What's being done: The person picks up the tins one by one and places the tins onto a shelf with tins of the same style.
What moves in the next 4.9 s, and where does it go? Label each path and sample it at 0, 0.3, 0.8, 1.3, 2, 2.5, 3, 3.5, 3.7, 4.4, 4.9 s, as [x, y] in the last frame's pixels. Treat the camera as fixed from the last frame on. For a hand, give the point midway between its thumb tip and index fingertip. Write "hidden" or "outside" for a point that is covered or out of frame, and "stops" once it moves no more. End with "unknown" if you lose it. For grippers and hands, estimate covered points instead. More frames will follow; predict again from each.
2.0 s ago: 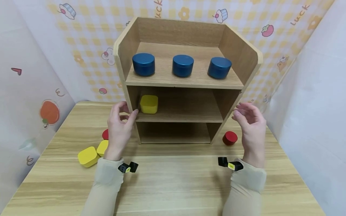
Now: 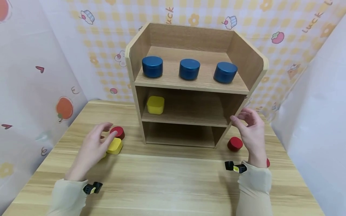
yellow square tin: [97, 151] [97, 151] [97, 151] [98, 152] [95, 145] [121, 140] [153, 127] [173, 118] [180, 116] [192, 109] [187, 108]
left hand: [111, 130] [101, 139] [92, 152] [94, 154] [90, 149] [116, 142] [149, 130] [170, 120] [177, 117] [188, 108] [185, 105]

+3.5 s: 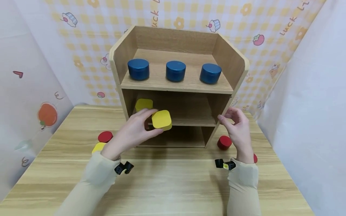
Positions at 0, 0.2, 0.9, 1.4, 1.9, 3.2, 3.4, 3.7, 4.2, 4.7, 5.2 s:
yellow square tin: [162, 120] [169, 117] [180, 110] [175, 109] stops
left hand: [159, 122] [166, 119] [177, 109] [173, 107] [172, 106] [142, 129] [131, 129] [117, 128] [102, 138] [97, 150] [99, 153]

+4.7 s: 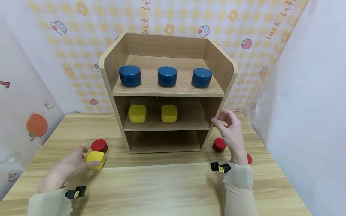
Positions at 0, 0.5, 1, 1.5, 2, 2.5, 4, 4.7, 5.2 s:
yellow square tin: [96, 160] [97, 159] [98, 159] [102, 158] [112, 154] [129, 151] [197, 117] [201, 114] [202, 115]
left hand: [90, 159] [92, 162] [92, 160] [97, 158] [110, 157] [128, 152] [196, 118] [199, 116] [200, 115]

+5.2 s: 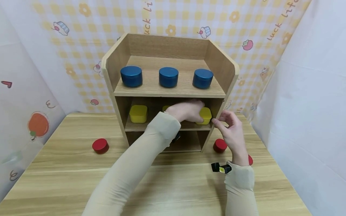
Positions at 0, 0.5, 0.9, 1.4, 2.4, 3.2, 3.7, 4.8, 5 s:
red round tin: [101, 146] [101, 146] [101, 146] [101, 146] [101, 146] [100, 145] [101, 145] [108, 150] [113, 153]
left hand: [201, 116] [206, 112] [206, 111] [195, 116] [119, 138] [100, 143] [100, 145] [109, 151] [112, 153]

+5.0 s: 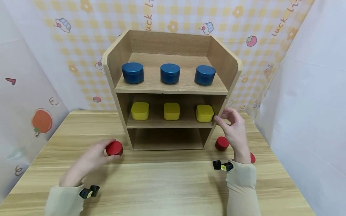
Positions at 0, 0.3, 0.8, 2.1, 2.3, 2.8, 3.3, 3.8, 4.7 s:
red round tin: [115, 149] [121, 152] [141, 154] [147, 141] stops
left hand: [114, 150] [121, 153] [141, 155] [145, 138] [145, 137] [145, 137] [151, 140] [142, 132] [119, 112]

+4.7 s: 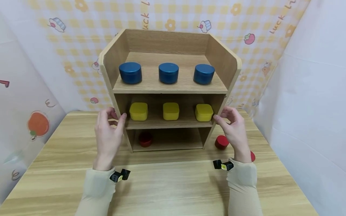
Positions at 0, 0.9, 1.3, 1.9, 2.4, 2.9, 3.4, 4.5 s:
red round tin: [222, 142] [222, 142] [222, 142] [221, 142] [222, 141] [225, 139] [225, 138] [173, 142]
right hand: [216, 113] [231, 117] [225, 128] [218, 138] [219, 142] [221, 140] [222, 138] [168, 144]

